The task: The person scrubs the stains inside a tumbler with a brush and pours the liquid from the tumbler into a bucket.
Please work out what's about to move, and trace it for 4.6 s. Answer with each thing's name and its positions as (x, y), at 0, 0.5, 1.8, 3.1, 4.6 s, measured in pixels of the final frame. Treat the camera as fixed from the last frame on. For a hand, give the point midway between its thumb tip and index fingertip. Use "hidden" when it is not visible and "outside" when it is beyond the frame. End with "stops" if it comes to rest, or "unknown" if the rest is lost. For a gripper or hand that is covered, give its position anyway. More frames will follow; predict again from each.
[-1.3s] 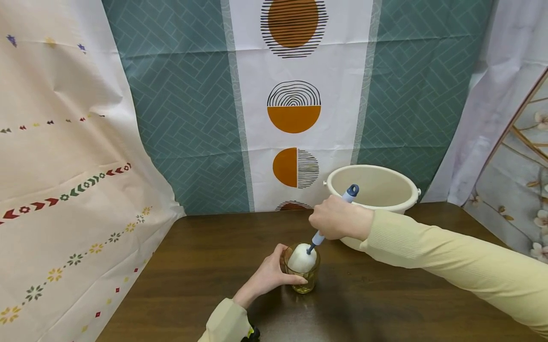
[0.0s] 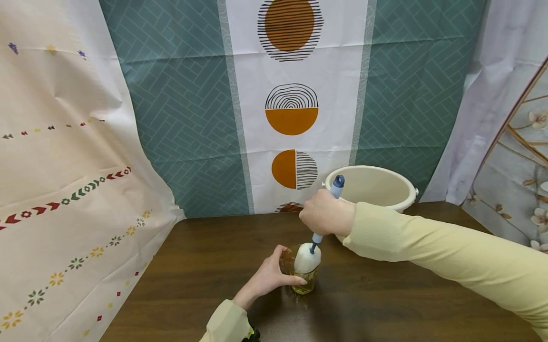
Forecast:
right hand: (316, 222) (320, 224) (319, 211) (319, 215) (316, 220)

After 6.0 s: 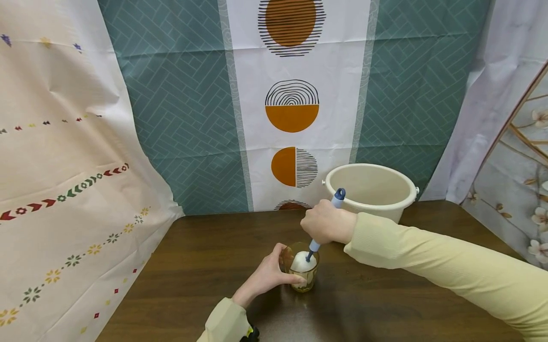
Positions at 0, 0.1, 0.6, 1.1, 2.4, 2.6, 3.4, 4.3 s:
white sponge brush with blue handle: (316, 242) (315, 242) (315, 243) (317, 242) (320, 231) stops
right hand: (316, 232) (315, 232) (313, 232) (317, 231) (322, 225) stops

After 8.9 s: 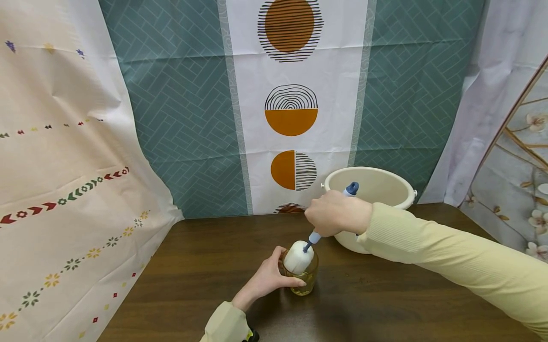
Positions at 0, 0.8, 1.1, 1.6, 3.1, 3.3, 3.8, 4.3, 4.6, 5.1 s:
white sponge brush with blue handle: (318, 235) (318, 232) (318, 232) (319, 233) (316, 241) (315, 243) stops

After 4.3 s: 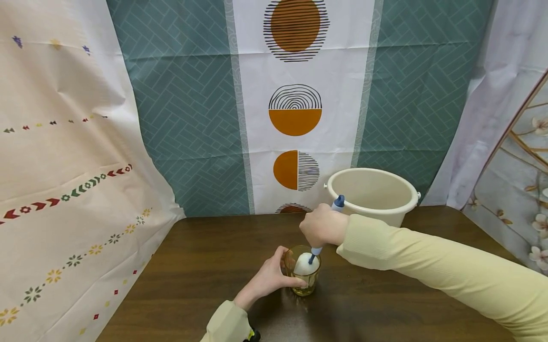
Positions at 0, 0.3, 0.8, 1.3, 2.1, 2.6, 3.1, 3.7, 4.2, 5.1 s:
white sponge brush with blue handle: (318, 247) (318, 247) (320, 247) (318, 239) (323, 237) (322, 241) (319, 237) (325, 234) (334, 234) (348, 237)
right hand: (316, 237) (317, 237) (321, 237) (318, 229) (321, 227) (323, 229) (319, 227) (326, 227) (336, 228) (355, 238)

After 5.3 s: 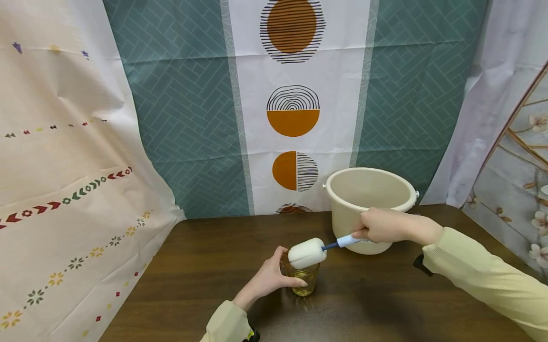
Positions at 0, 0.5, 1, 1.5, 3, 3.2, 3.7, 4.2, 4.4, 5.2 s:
white sponge brush with blue handle: (351, 239) (357, 245) (358, 246) (369, 243) (419, 271) (420, 274) (420, 282) (422, 289) stops
right hand: (357, 241) (359, 248) (356, 246) (372, 247) (422, 276) (423, 281) (422, 288) (423, 295) (423, 296) (419, 260)

